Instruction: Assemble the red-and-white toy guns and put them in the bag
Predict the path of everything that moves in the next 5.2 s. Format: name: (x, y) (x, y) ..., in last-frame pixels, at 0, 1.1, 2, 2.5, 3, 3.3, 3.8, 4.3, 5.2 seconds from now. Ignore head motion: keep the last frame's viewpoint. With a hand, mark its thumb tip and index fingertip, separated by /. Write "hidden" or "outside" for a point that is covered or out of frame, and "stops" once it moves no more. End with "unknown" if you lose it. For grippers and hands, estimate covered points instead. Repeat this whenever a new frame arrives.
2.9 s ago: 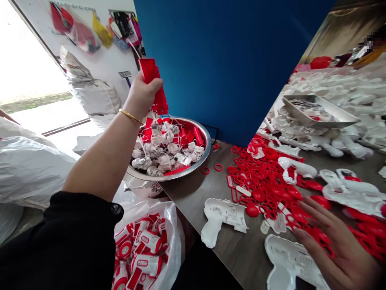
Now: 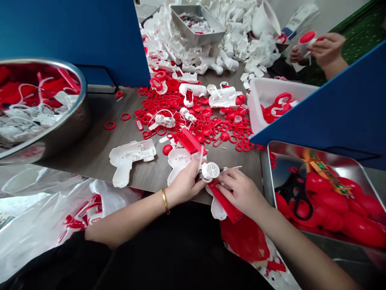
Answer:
white toy gun shell half: (218, 206) (218, 206) (218, 206) (218, 206) (214, 189) (213, 189) (206, 186) (205, 187) (207, 182)
red battery box wired to white motor: (216, 185) (220, 177) (216, 171) (217, 172) (224, 181) (221, 182) (217, 179) (216, 179) (216, 182)
left hand: (211, 178)/(210, 166) (218, 167)/(218, 162) (218, 151)/(215, 154) (215, 155)/(212, 159) (222, 170)/(222, 165) (231, 182)/(224, 167) (226, 176)/(224, 162) (224, 175)/(223, 163) (212, 189)/(213, 165)
right hand: (219, 183)/(217, 182) (224, 183)/(225, 185) (222, 163)/(226, 161) (229, 170)/(224, 183) (225, 176)/(223, 175) (222, 182)/(220, 179) (219, 182)/(219, 181) (217, 183)/(219, 184) (226, 183)/(220, 169)

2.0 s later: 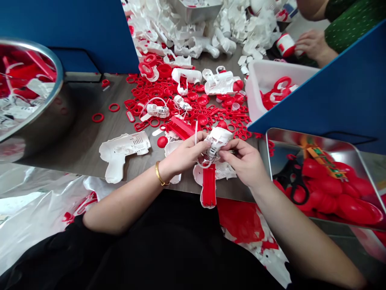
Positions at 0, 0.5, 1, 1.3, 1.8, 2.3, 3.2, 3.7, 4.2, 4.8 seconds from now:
white toy gun shell half: (205, 176) (205, 176) (211, 179) (210, 179) (204, 177) (203, 178) (204, 173) (206, 169) (205, 169) (214, 169)
red battery box wired to white motor: (213, 161) (214, 162) (221, 171) (218, 172) (215, 169) (213, 170) (214, 173) (212, 166) (214, 167) (220, 168)
left hand: (214, 141)/(212, 144) (211, 145)/(209, 149) (219, 160)/(220, 155) (228, 172)/(221, 157) (223, 166)/(221, 152) (222, 165)/(220, 152) (210, 179)/(210, 155) (201, 157)/(194, 160) (202, 158)/(196, 162) (211, 170)/(206, 170)
right hand: (219, 153)/(223, 150) (227, 160)/(221, 173) (222, 166)/(220, 165) (219, 173)/(217, 170) (217, 173)/(217, 172) (214, 173)/(216, 174) (223, 173)/(217, 159) (219, 167)/(224, 157) (220, 168)/(225, 156) (227, 168)/(230, 157)

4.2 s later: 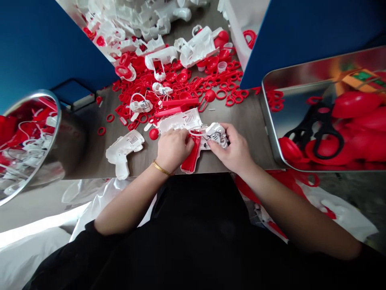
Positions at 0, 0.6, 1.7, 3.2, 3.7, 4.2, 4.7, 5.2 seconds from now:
white toy gun shell half: (199, 147) (195, 144) (199, 145) (199, 147) (210, 151) (195, 156) (199, 157) (195, 156)
red battery box wired to white motor: (205, 143) (196, 141) (197, 141) (194, 149) (204, 146) (189, 154) (194, 153) (187, 149)
left hand: (191, 138)/(187, 143) (190, 146)/(186, 148) (203, 151)/(200, 134) (200, 149)/(196, 136) (210, 144)/(208, 142) (207, 145)/(210, 136) (210, 150)/(214, 137) (197, 144)/(202, 136)
right hand: (209, 141)/(214, 127) (216, 139)/(215, 127) (222, 142)/(221, 126) (218, 136)/(216, 131) (216, 147)/(216, 140) (209, 150)/(209, 141) (223, 155)/(218, 159) (208, 156)/(209, 158)

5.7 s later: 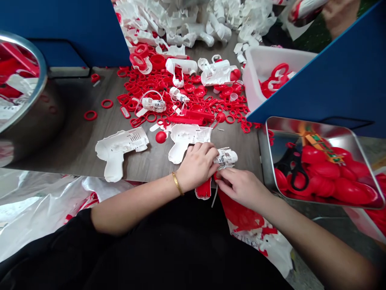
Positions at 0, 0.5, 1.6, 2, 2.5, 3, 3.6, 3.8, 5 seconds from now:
white toy gun shell half: (210, 172) (212, 172) (227, 139) stops
red battery box wired to white motor: (217, 167) (218, 166) (239, 133) stops
red battery box wired to white motor: (188, 107) (188, 107) (190, 94) (196, 131) (187, 145) (185, 142) (194, 142) (197, 137) (171, 143)
left hand: (217, 164)/(215, 156) (219, 162)/(218, 153) (188, 124)/(193, 125) (181, 97)/(182, 98) (183, 124)/(178, 111) (176, 120)/(174, 109) (168, 142)/(156, 122) (193, 157)/(186, 130) (167, 124)/(161, 120)
right hand: (217, 179)/(220, 182) (222, 177)/(223, 179) (194, 94)/(191, 82) (195, 132)/(195, 122) (192, 151)/(193, 150) (190, 144)/(193, 146) (204, 121)/(212, 117) (203, 123)/(214, 122) (172, 137)/(171, 139)

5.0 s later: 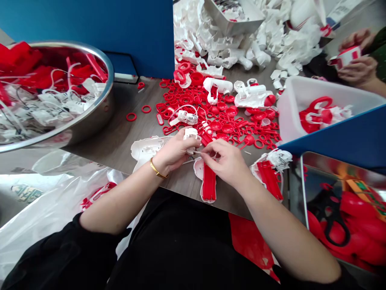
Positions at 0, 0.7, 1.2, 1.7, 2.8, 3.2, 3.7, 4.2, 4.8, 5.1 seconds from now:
white toy gun shell half: (204, 171) (204, 171) (204, 171) (204, 171) (218, 180) (215, 179) (211, 178) (215, 173) (211, 170) (210, 169)
red battery box wired to white motor: (201, 159) (201, 156) (208, 162) (225, 164) (224, 171) (221, 170) (220, 173) (219, 169) (217, 169) (217, 167)
left hand: (204, 141)/(198, 136) (205, 148)/(196, 142) (214, 153)/(207, 136) (236, 159)/(232, 135) (233, 166)/(233, 142) (227, 165)/(229, 143) (227, 166)/(233, 152) (218, 182)/(220, 157) (217, 174)/(212, 155) (216, 172)/(213, 156)
right hand: (204, 153)/(203, 155) (201, 188)/(198, 188) (219, 151)/(217, 168) (231, 167)/(231, 176) (231, 167)/(232, 168) (227, 168)/(229, 171) (221, 174)/(224, 173) (227, 169)/(222, 157) (224, 165)/(216, 157) (228, 160)/(221, 153)

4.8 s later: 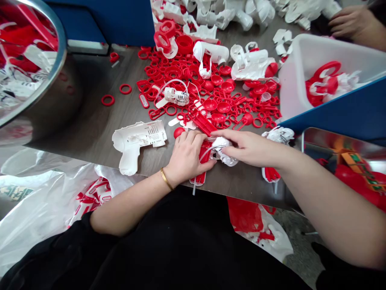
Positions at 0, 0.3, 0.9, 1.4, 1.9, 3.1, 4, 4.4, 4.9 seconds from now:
white toy gun shell half: (207, 156) (206, 156) (205, 155) (203, 157) (205, 153) (205, 155) (203, 154) (212, 159) (215, 162)
left hand: (214, 160)/(208, 140) (212, 158)/(209, 141) (212, 157)/(207, 142) (211, 159)/(208, 144) (211, 156)/(206, 141) (210, 158)/(212, 143) (208, 156)/(211, 142) (216, 156)/(211, 152) (217, 154)/(212, 155)
right hand: (221, 150)/(212, 142) (225, 145)/(217, 137) (237, 149)/(232, 145) (230, 161)/(225, 149) (234, 152)/(230, 143) (235, 156)/(229, 149) (228, 156)/(223, 147) (219, 159)/(221, 152) (219, 159)/(221, 150)

